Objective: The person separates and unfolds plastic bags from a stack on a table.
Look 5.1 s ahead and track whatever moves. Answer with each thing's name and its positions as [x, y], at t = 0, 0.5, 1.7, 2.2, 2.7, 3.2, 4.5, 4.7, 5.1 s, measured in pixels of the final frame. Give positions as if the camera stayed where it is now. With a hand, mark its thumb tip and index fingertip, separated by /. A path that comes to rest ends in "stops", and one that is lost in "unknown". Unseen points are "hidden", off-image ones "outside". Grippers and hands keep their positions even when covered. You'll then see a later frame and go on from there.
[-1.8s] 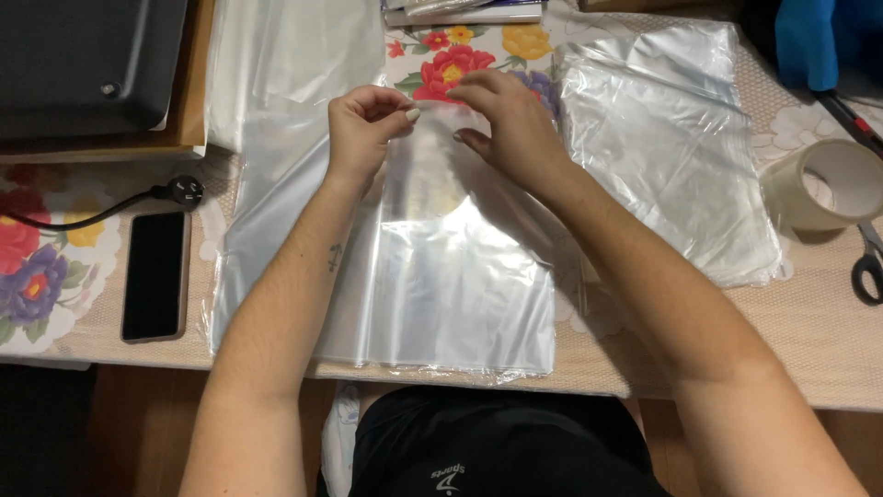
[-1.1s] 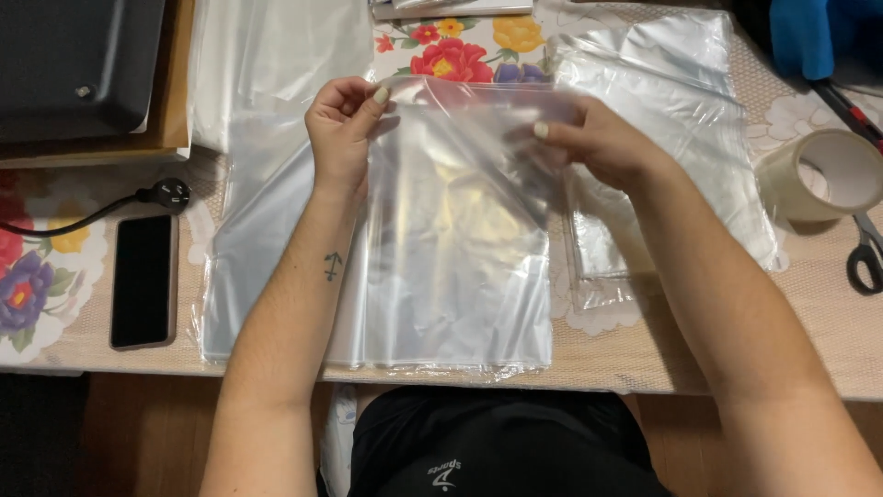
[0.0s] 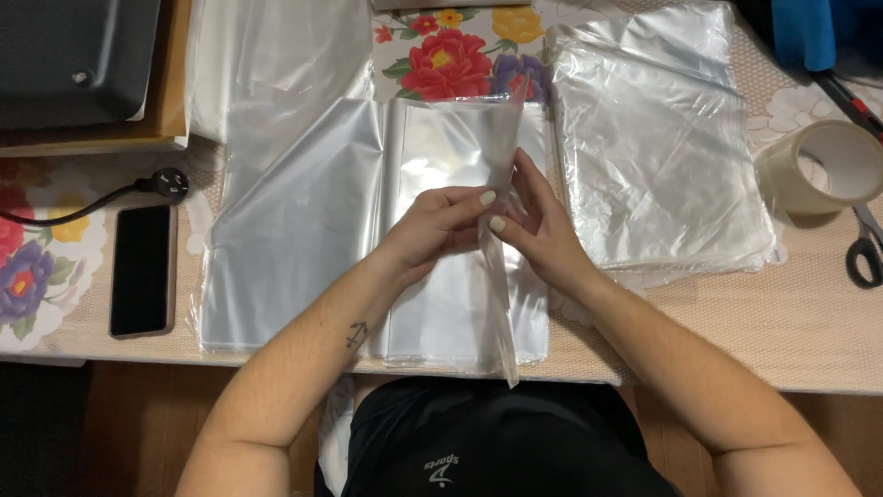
single clear plastic bag: [476, 237] [467, 242] [448, 232] [411, 230] [387, 235] [382, 235] [374, 231] stops
left hand: [497, 192]/[503, 193] [504, 206]/[504, 201] [263, 213]/[263, 204] [253, 214]/[252, 208] [242, 220]/[239, 218] [226, 212]/[229, 205] [435, 143]/[412, 105] [463, 108]/[432, 107] [468, 97]/[436, 114]
right hand: [477, 223]/[517, 150] [474, 243]/[524, 165] [637, 185]/[614, 158] [579, 202]/[570, 174] [405, 284]/[384, 245] [392, 297]/[387, 227] [379, 279]/[371, 219] stops

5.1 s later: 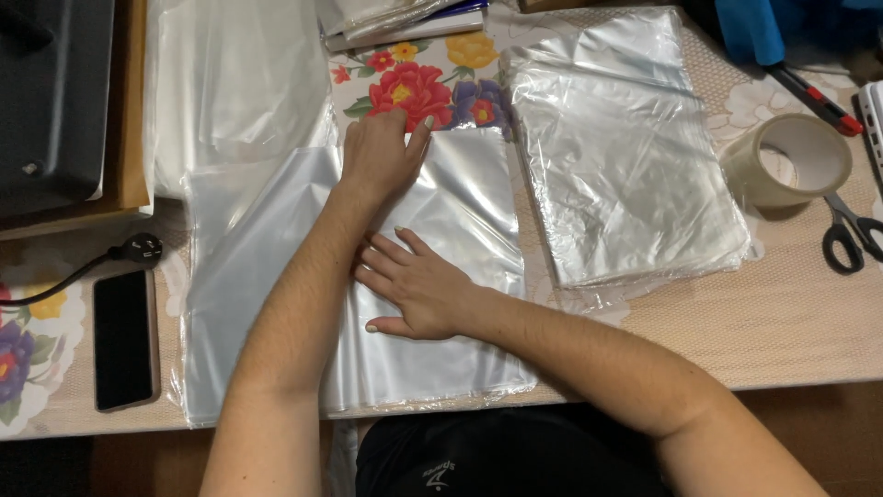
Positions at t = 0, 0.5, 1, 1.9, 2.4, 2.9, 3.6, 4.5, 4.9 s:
stack of smooth unfolded plastic bags: [352, 277] [356, 276] [358, 284] [389, 288] [383, 285] stops
folded bundle of crinkled plastic bags: [621, 149] [621, 149] [621, 149] [621, 149] [621, 149] [629, 149] [622, 138] [642, 141] [642, 141]
transparent plastic outer wrapper: [621, 157] [621, 157] [621, 157] [621, 157] [622, 151] [626, 145] [610, 144] [573, 136] [500, 131]
left hand: [434, 128]/[405, 146] [452, 154]/[448, 143] [450, 158]/[455, 142] [496, 110]/[487, 96] [523, 77]/[505, 59] [555, 53]/[546, 52] [549, 90]/[489, 42] [577, 149]/[530, 137] [431, 84]/[459, 128]
right hand: [366, 327]/[350, 266] [367, 325]/[352, 266] [485, 242]/[508, 195] [635, 208]/[657, 173] [648, 220]/[673, 187] [663, 215]/[686, 191] [632, 215]/[678, 163] [602, 199]/[609, 146] [437, 275]/[429, 271]

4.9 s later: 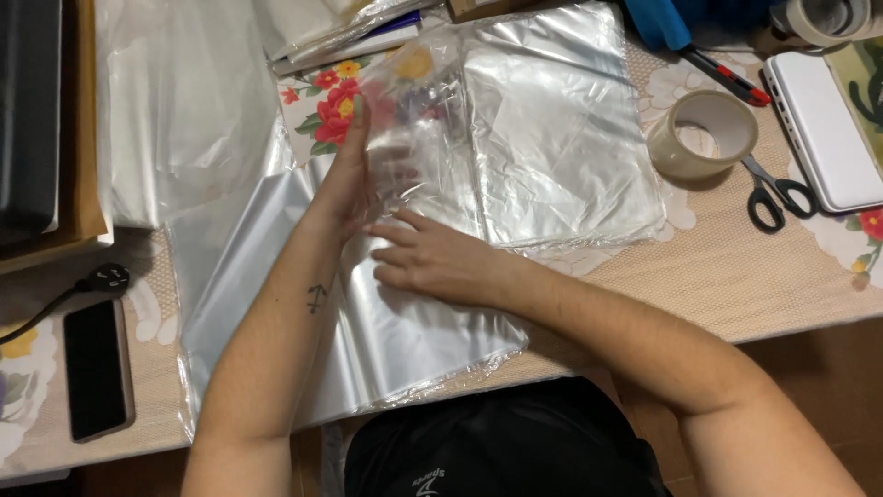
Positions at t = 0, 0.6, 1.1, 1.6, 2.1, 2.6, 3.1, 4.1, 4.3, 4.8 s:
folded bundle of crinkled plastic bags: [563, 127] [557, 127] [559, 134] [560, 166] [547, 226] [526, 244] [535, 243] [527, 241] [529, 245] [528, 230]
transparent plastic outer wrapper: [428, 131] [406, 147] [333, 108] [264, 70] [304, 82] stops
left hand: [353, 94]/[401, 134] [366, 140]/[366, 141] unknown
right hand: [389, 272]/[382, 269] [475, 166]/[477, 174] [499, 182]/[503, 194] [497, 226]/[508, 223] [479, 246]/[492, 254] [434, 291]/[442, 289] [577, 194]/[614, 148] [559, 162]/[602, 110] [569, 148]/[600, 110] [573, 166]/[581, 131]

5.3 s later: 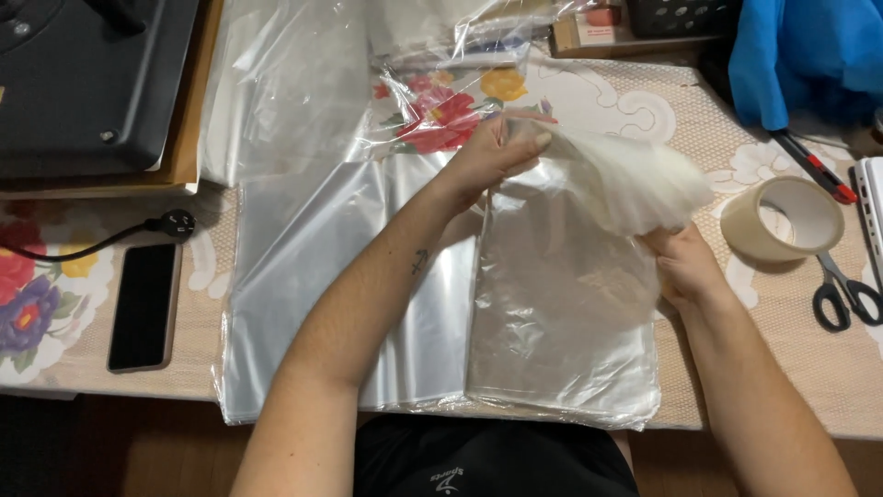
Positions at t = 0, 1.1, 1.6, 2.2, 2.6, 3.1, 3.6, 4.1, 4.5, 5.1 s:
stack of smooth unfolded plastic bags: [386, 283] [386, 283] [386, 283] [380, 287] [388, 289] [449, 260] [429, 272] stops
folded bundle of crinkled plastic bags: [573, 262] [636, 281] [650, 284] [650, 289] [688, 303] [631, 268] [546, 262] [534, 262] [545, 258] [549, 263]
transparent plastic outer wrapper: [386, 76] [381, 61] [370, 44] [361, 96] stops
left hand: [546, 140]/[544, 123] [441, 137]/[416, 119] [399, 67]/[410, 42] [497, 168]/[466, 163] [490, 164]/[479, 165] [558, 143]/[560, 119] [474, 275]/[476, 272] [475, 280]/[455, 227] [488, 276]/[457, 210] [513, 156]/[496, 132]
right hand: [633, 225]/[632, 195] [682, 245]/[669, 220] [694, 300]/[679, 274] [686, 288]/[671, 265] [681, 283]/[666, 263] [686, 219]/[664, 202] [594, 202]/[587, 199] [573, 175]/[573, 182] [587, 168]/[589, 184] [595, 165]/[609, 196]

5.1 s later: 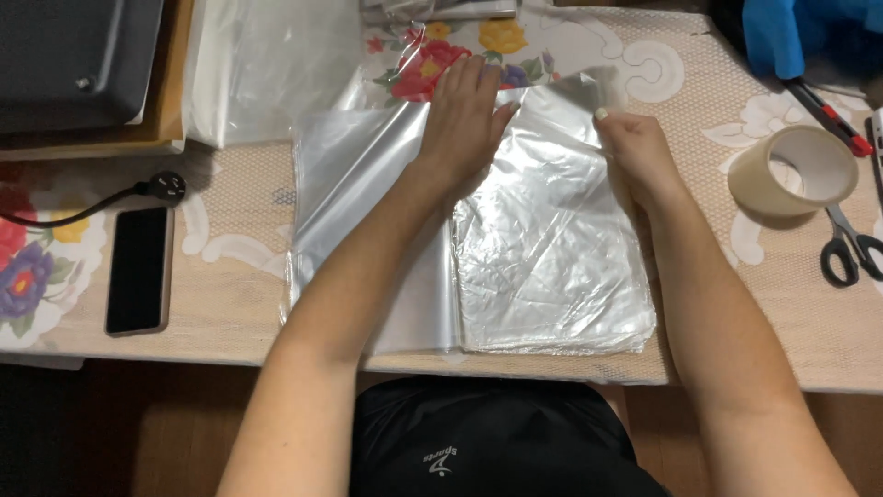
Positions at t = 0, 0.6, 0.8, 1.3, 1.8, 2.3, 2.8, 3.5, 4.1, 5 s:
thin crinkled plastic bag: hidden hidden hidden hidden hidden [553, 215] [425, 217] [375, 225] [377, 222] [380, 230]
left hand: [512, 105]/[494, 80] [554, 87]/[527, 85] [603, 161]/[541, 157] [649, 140]/[569, 167] [638, 144]/[576, 160] [598, 148]/[593, 140] [381, 131]/[383, 125] [314, 142]/[286, 112] [395, 165]/[399, 111] [473, 114]/[483, 81]
right hand: [597, 114]/[611, 146] [604, 109]/[597, 135] [646, 85]/[627, 138] [674, 75]/[599, 143] [675, 74]/[623, 146] [610, 118]/[613, 134] [591, 157]/[587, 130] [592, 165]/[595, 133] [591, 162]/[594, 131] [592, 161]/[588, 135]

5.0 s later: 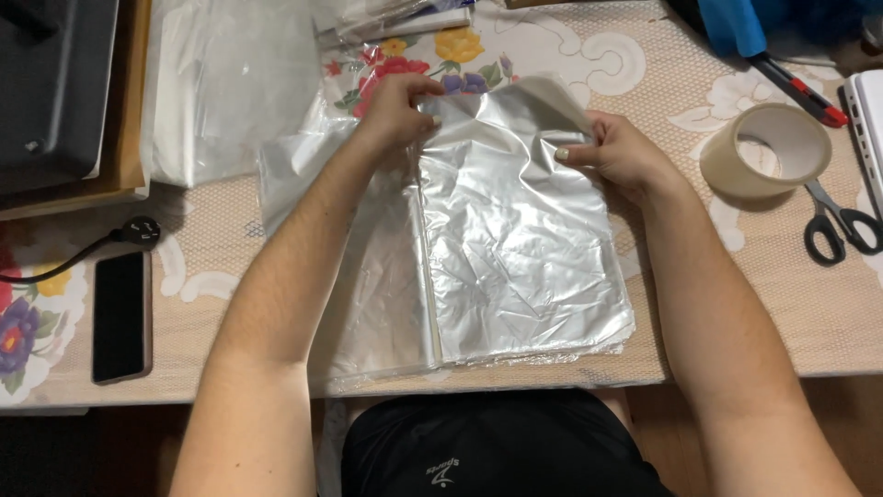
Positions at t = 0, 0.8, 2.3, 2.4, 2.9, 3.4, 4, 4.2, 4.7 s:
thin crinkled plastic bag: hidden [523, 226] [525, 222] [524, 222] [520, 221] [349, 242] [346, 246] [346, 245] [354, 244]
left hand: [437, 125]/[444, 90] [615, 158]/[552, 158] [597, 158]/[552, 150] [592, 158]/[552, 150] [560, 168]/[542, 152] [271, 206]/[272, 188] [431, 260]/[425, 210] [466, 281]/[430, 220] [425, 145]/[415, 122]
right hand: [557, 161]/[551, 134] [598, 135]/[566, 121] [602, 140]/[571, 119] [600, 139]/[569, 119] [561, 152]/[559, 127] [556, 153]/[556, 120] [564, 155]/[561, 125] [563, 155]/[561, 126] [557, 159]/[555, 123]

